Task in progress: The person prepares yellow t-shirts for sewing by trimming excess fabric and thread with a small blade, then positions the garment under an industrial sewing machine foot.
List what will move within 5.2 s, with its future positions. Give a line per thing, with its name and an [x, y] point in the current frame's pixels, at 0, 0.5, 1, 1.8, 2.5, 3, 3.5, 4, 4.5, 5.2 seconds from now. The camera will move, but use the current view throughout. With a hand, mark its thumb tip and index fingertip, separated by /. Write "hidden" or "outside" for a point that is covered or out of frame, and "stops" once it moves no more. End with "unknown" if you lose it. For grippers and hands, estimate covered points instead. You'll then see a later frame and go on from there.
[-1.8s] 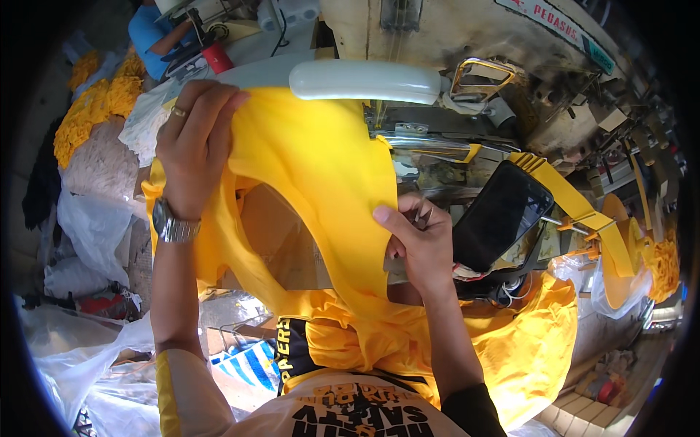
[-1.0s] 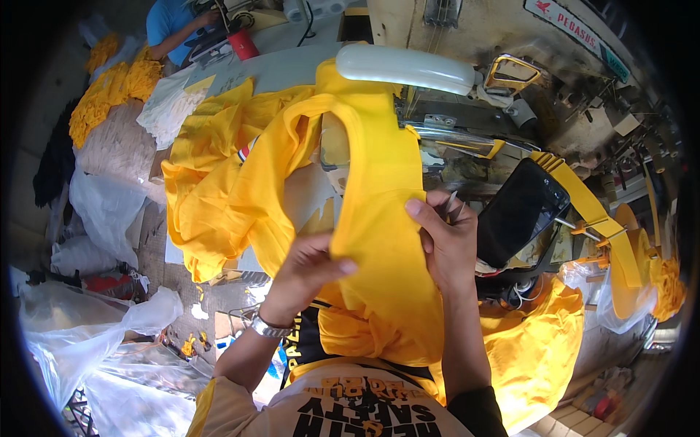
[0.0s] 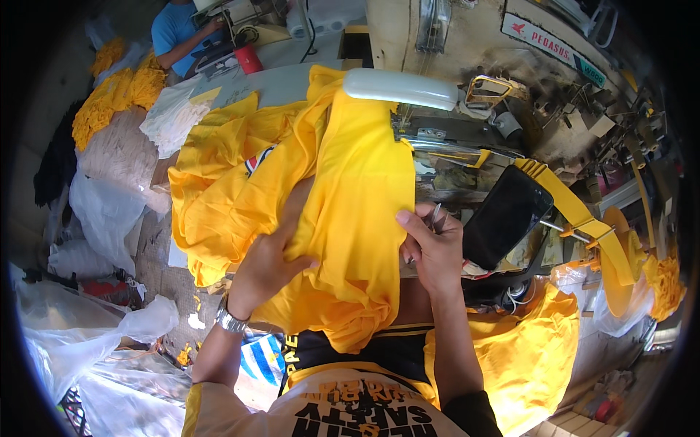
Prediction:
yellow sleeveless shirt with Dickies logo: [334, 213] [326, 201] [308, 173] [315, 187] [297, 165] [312, 204] [275, 206] [298, 229] [373, 190] outside
small metal thread snips: [434, 216] [434, 213] [443, 224] [437, 227] [421, 213] [385, 247] [404, 191] [398, 221] hidden hidden
left hand: [301, 245]/[283, 197] [283, 263]/[267, 244] [213, 56]/[211, 35] [274, 154]/[263, 125] [375, 174]/[394, 165] [366, 124]/[377, 112] [328, 167]/[330, 159] [300, 141]/[324, 118] unknown
right hand: [403, 213]/[404, 216] [402, 209]/[408, 207] [410, 219]/[408, 220] [408, 216]/[419, 204] [408, 188]/[409, 167] [384, 250]/[379, 228] [402, 202]/[415, 186] [371, 219]/[390, 198] [604, 331]/[612, 308] unknown

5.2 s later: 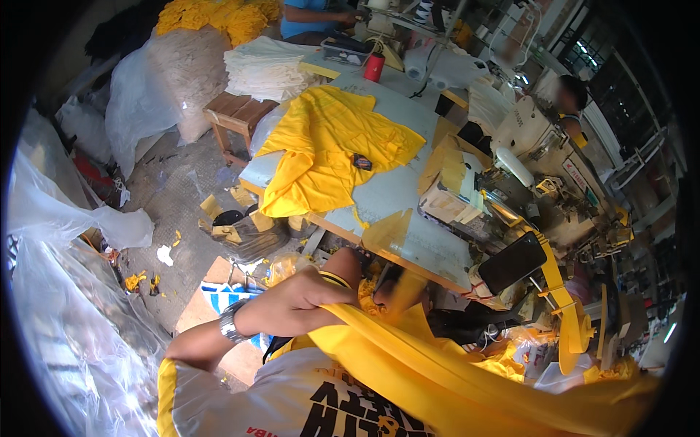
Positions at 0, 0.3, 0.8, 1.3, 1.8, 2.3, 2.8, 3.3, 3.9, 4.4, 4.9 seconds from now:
yellow sleeveless shirt with Dickies logo: [448, 377] [366, 275] [345, 270] [416, 231] [427, 257] [440, 252] [422, 227] [426, 229] [433, 226] [431, 245] [430, 240]
small metal thread snips: hidden hidden [390, 241] [475, 257] [469, 262] [474, 244] [478, 240] [480, 247] [475, 242] [480, 235] [480, 224]
left hand: [348, 316]/[358, 315] [242, 298]/[238, 296] [355, 157]/[353, 154] [469, 147]/[466, 141] [462, 211]/[474, 202] [456, 187]/[464, 172] [410, 143]/[418, 125] [376, 158]/[373, 149] [360, 144]/[371, 134] [418, 122]/[433, 107] [450, 196]/[461, 183]
right hand: [678, 224]/[678, 195] [397, 256]/[372, 253] [374, 238]/[379, 232] [450, 267]/[454, 264] [454, 253]/[455, 269] [463, 234]/[460, 249] [464, 228]/[461, 244] [462, 233]/[461, 243] [455, 232]/[453, 240] [462, 226]/[460, 231] [467, 211]/[474, 201]

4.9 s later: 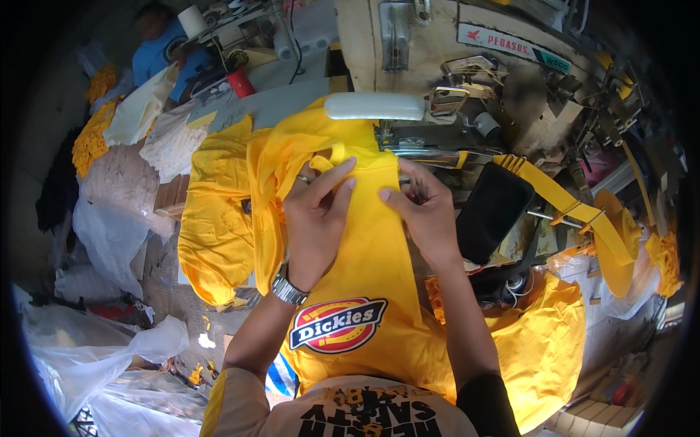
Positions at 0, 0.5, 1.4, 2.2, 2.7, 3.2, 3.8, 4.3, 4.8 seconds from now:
yellow sleeveless shirt with Dickies logo: [350, 257] [357, 237] [336, 228] [301, 209] [296, 209] [285, 204] [290, 199] [270, 215] [254, 224]
small metal thread snips: [413, 192] [420, 210] [417, 208] [426, 216] [417, 213] [410, 201] [366, 262] [401, 201] [393, 174]
left hand: [349, 187]/[352, 162] [346, 266]/[342, 258] [285, 274]/[275, 261] [170, 191]/[176, 176] [286, 251]/[281, 233] [381, 195]/[382, 174] [361, 149]/[364, 133] [323, 182]/[327, 172] [259, 262]/[262, 247]
right hand: [384, 190]/[390, 166] [388, 210]/[390, 218] [385, 207]/[391, 218] [397, 210]/[397, 223] [387, 209]/[393, 199] [391, 192]/[395, 173] [355, 260]/[362, 218] [395, 212]/[408, 190] [395, 185]/[405, 182]

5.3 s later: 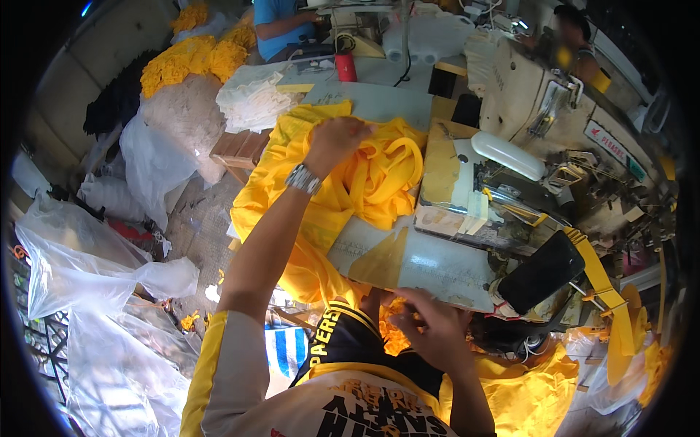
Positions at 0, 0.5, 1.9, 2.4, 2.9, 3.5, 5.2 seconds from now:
yellow sleeveless shirt with Dickies logo: [350, 197] [351, 166] hidden hidden hidden hidden hidden
yellow shirt with black tag: [273, 164] [273, 164] [273, 164] [273, 164] [322, 164] [319, 190] [337, 245]
small metal thread snips: [409, 312] hidden hidden hidden [365, 259] [420, 286] [423, 227]
left hand: [368, 135]/[358, 132] outside unknown
right hand: [397, 319]/[404, 296] [353, 133]/[374, 116] unknown

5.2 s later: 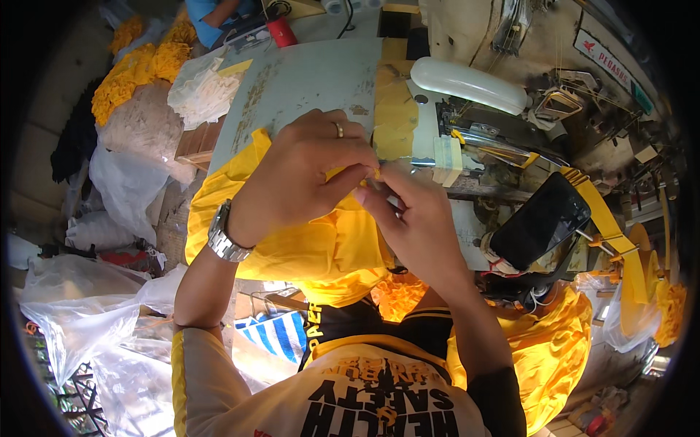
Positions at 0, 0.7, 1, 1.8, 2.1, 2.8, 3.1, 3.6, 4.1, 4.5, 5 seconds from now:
yellow shirt with black tag: [295, 229] [303, 227] [308, 237] [301, 173] [296, 175] [296, 177] [294, 177] [289, 179] [275, 146] [380, 240] [242, 128]
small metal thread snips: [383, 192] [399, 240] [419, 266] [463, 237] [480, 246] hidden hidden hidden [346, 269] hidden hidden
left hand: [356, 173]/[365, 166] [272, 184]/[268, 175] [279, 197]/[276, 185] [409, 204]/[416, 179] [412, 247]/[418, 227] [418, 244]/[457, 206] [413, 247]/[454, 190] [407, 245]/[444, 188] unknown
right hand: [368, 197]/[377, 185] [376, 235]/[389, 220] [414, 267]/[406, 253] [434, 241]/[449, 228] [449, 246]/[455, 233] [438, 235]/[434, 231] [434, 226]/[428, 231] [445, 232]/[436, 223] [329, 277]/[340, 254] [543, 271]/[554, 244] [423, 53]/[436, 31]

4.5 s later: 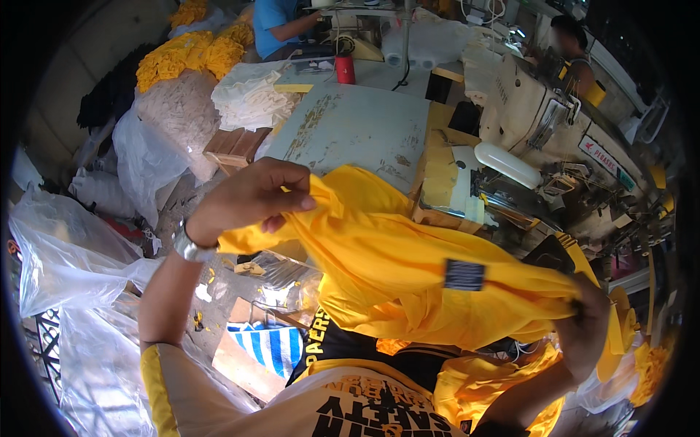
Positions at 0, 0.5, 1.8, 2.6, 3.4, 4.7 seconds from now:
yellow shirt with black tag: [405, 268] [310, 142] [382, 219] [362, 220] [391, 237] [400, 245]
small metal thread snips: hidden hidden [468, 315] hidden [446, 273] hidden
right hand: [538, 295]/[547, 275] [495, 137]/[502, 124] [443, 314]/[455, 286] [440, 229]/[439, 233] [423, 262]/[435, 256] [416, 300]/[408, 293]

